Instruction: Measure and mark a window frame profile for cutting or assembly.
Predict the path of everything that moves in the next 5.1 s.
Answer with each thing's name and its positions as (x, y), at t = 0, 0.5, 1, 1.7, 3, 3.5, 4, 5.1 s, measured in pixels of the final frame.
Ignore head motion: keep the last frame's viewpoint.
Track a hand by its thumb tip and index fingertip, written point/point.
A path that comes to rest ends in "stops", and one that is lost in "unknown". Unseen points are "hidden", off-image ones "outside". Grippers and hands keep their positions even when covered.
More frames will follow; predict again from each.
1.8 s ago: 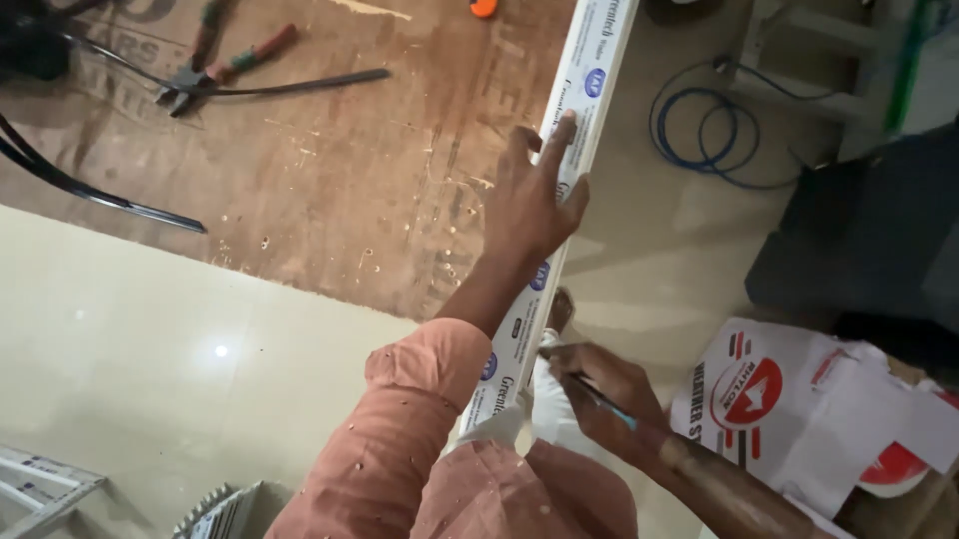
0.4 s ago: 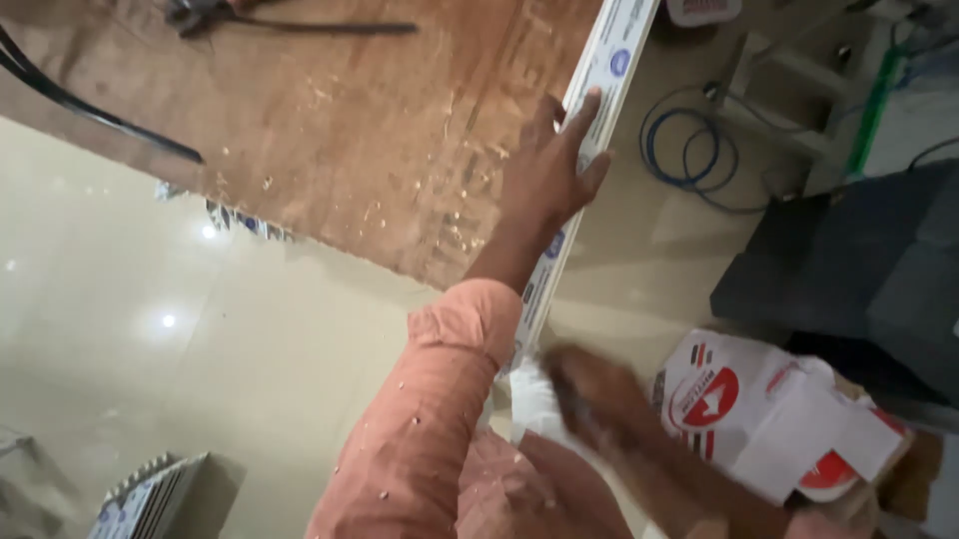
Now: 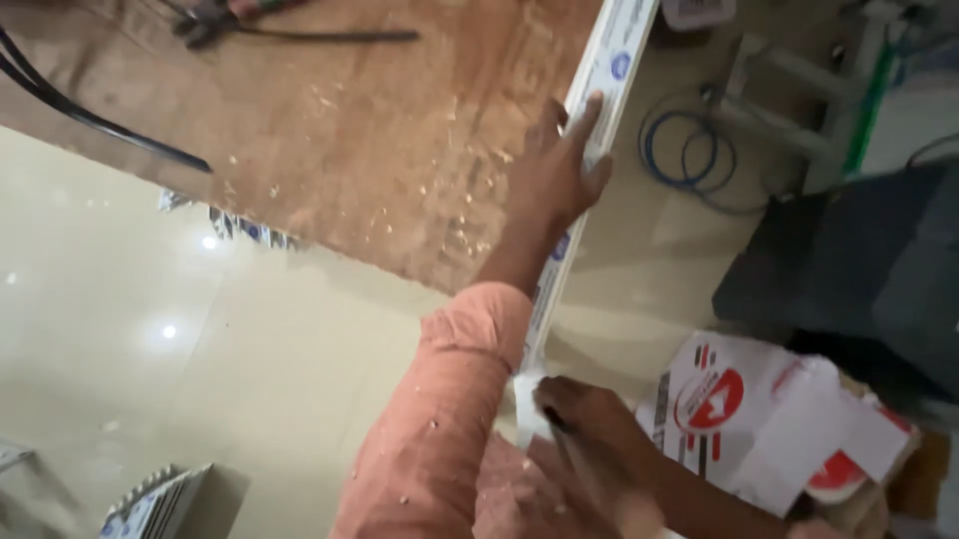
white uPVC window profile: (590, 150) (595, 142) (599, 126) (579, 118) (579, 118) (579, 118) outside hidden
wooden-handled chisel: (577, 457) (571, 459) (581, 449) (490, 144) (406, 107) stops
left hand: (612, 155)/(601, 85) (613, 152)/(605, 81) (621, 131)/(605, 71) (514, 143)/(488, 128) (545, 44)/outside outside outside unknown
right hand: (548, 399)/(542, 406) (541, 389)/(541, 402) (540, 396)/(531, 397) (546, 328)/(547, 334) (597, 292)/(593, 310) (687, 133)/(682, 139) outside outside

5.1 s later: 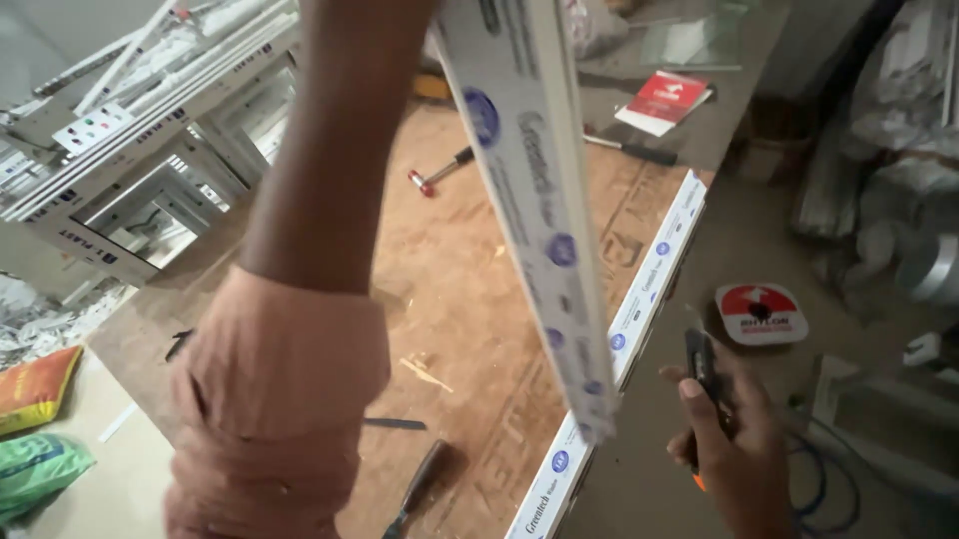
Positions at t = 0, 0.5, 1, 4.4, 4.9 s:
white uPVC window profile: hidden (487, 285) (543, 443) hidden hidden
black and orange utility knife: (703, 389) (699, 438) (695, 499) (615, 502) (626, 505)

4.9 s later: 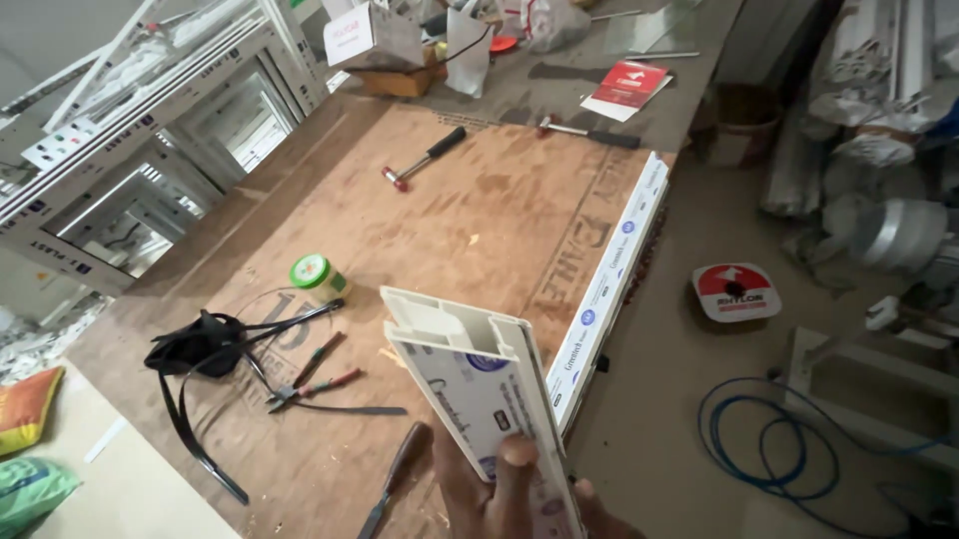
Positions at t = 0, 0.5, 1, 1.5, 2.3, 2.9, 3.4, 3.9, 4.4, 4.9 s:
white uPVC window profile: hidden (473, 406) (513, 428) (510, 422) (500, 427) (501, 426) (482, 424) (498, 433) (499, 441) (514, 451)
black and orange utility knife: (595, 451) (604, 449) (616, 447) (593, 459) (593, 434) (568, 455) (594, 489) (580, 447) (563, 426) (637, 383)

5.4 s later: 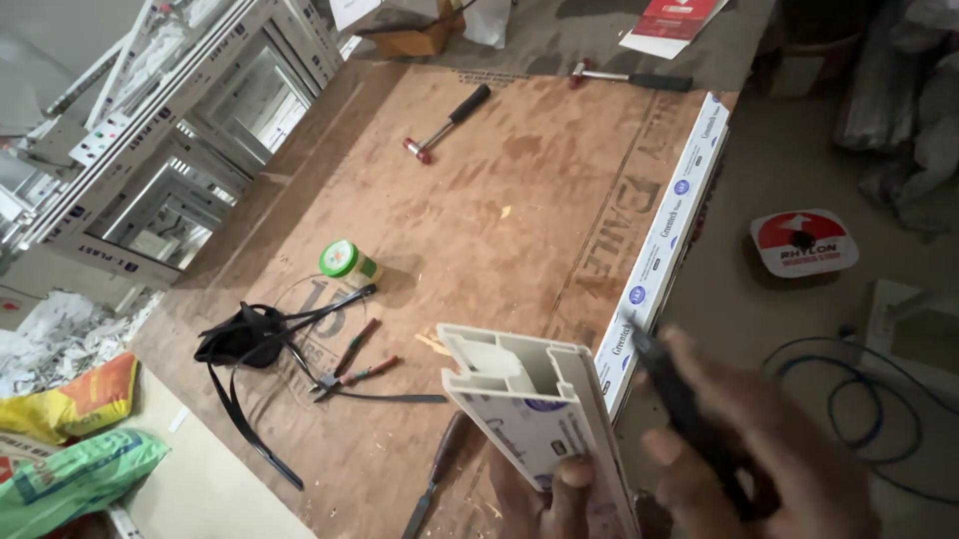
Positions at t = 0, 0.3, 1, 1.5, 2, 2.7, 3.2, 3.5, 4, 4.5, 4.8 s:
white uPVC window profile: (547, 434) (535, 430) (494, 391) (460, 356) (431, 360) (456, 384) (415, 393) (387, 412) (369, 426) (370, 440) (368, 439)
black and orange utility knife: (686, 419) (639, 444) (611, 483) (628, 510) (643, 535) (694, 504) outside outside (457, 432) (458, 451) (492, 460)
left hand: (575, 464)/(517, 397) (574, 459)/(532, 401) (519, 419)/(503, 379) (431, 354)/(419, 313) (284, 303)/(301, 263) (244, 258)/(294, 226) (413, 439)/(431, 387) (408, 474)/(407, 416) (391, 513)/(386, 432) stops
right hand: (660, 438)/(680, 348) (639, 470)/(631, 401) (611, 512)/(603, 446) (620, 531)/(602, 467) outside/(614, 488) (664, 501)/(654, 476) outside/(656, 519) outside/(548, 474) (427, 477)/(425, 453) (408, 484)/(410, 444) (459, 498)/(463, 485)

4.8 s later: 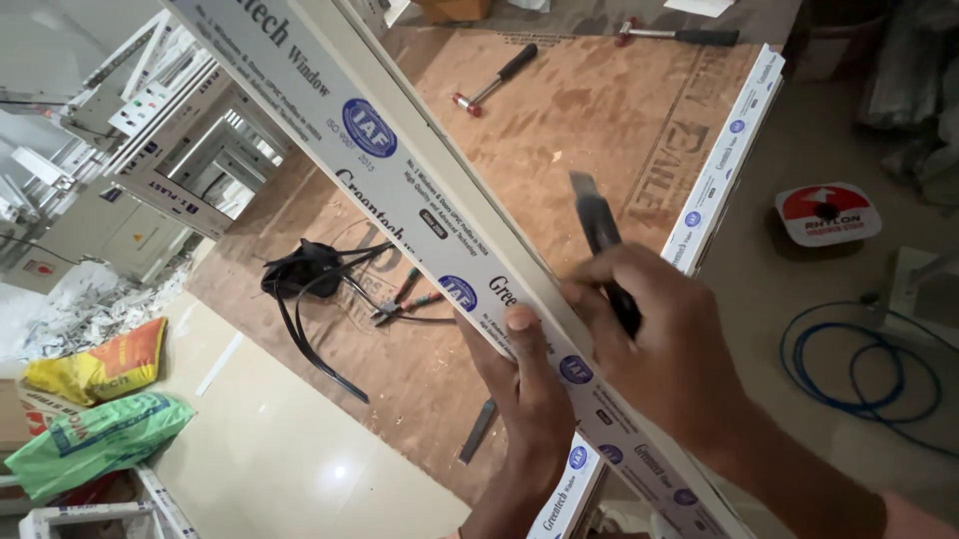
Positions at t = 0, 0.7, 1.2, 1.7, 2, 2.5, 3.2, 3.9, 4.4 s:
white uPVC window profile: (482, 262) (489, 266) (480, 278) (481, 279) (481, 281) (472, 293) (491, 299) (495, 296) (485, 298)
black and orange utility knife: (607, 258) (612, 246) (599, 263) (615, 161) (591, 234) (635, 272) (668, 314) (639, 238) (647, 272)
left hand: (513, 311)/(487, 276) (520, 320)/(496, 284) (509, 323)/(491, 288) (510, 326)/(488, 293) (506, 334)/(493, 297) (487, 362)/(525, 321) (493, 354)/(515, 307) (500, 351)/(505, 303) (489, 356)/(504, 307)
right hand: (576, 291)/(577, 283) (576, 291)/(577, 282) (556, 300)/(572, 302) (581, 219)/(578, 212) (578, 273)/(566, 217) (655, 300)/(610, 285) (702, 352)/(633, 323) (685, 282)/(598, 259) (691, 330)/(606, 289)

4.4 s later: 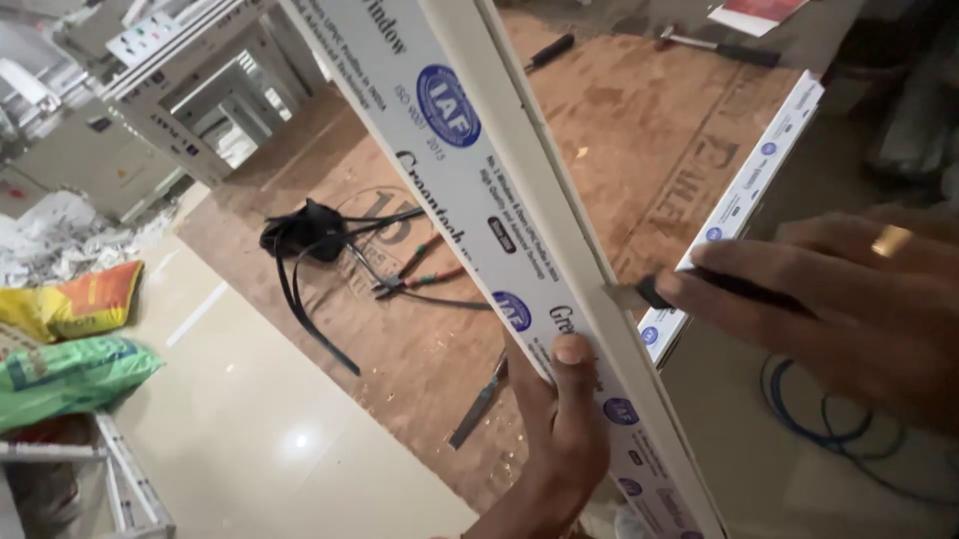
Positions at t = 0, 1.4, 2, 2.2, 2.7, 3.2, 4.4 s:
white uPVC window profile: (554, 284) (526, 209) (542, 211) (537, 210) (505, 224) (521, 272) (532, 272)
black and orange utility knife: (727, 287) outside outside (556, 78) (592, 303) (650, 424) outside
left hand: (561, 344)/(564, 298) (587, 349)/(535, 281) (611, 348)/(570, 300) (611, 338)/(559, 296) (565, 314)/(524, 286) (549, 307)/(503, 272) (541, 273)/(513, 259)
right hand: (760, 354)/(682, 298) (577, 45)/outside (519, 13)/outside (546, 117)/outside (610, 344)/(599, 271) (663, 472)/(649, 403) outside/(690, 515)

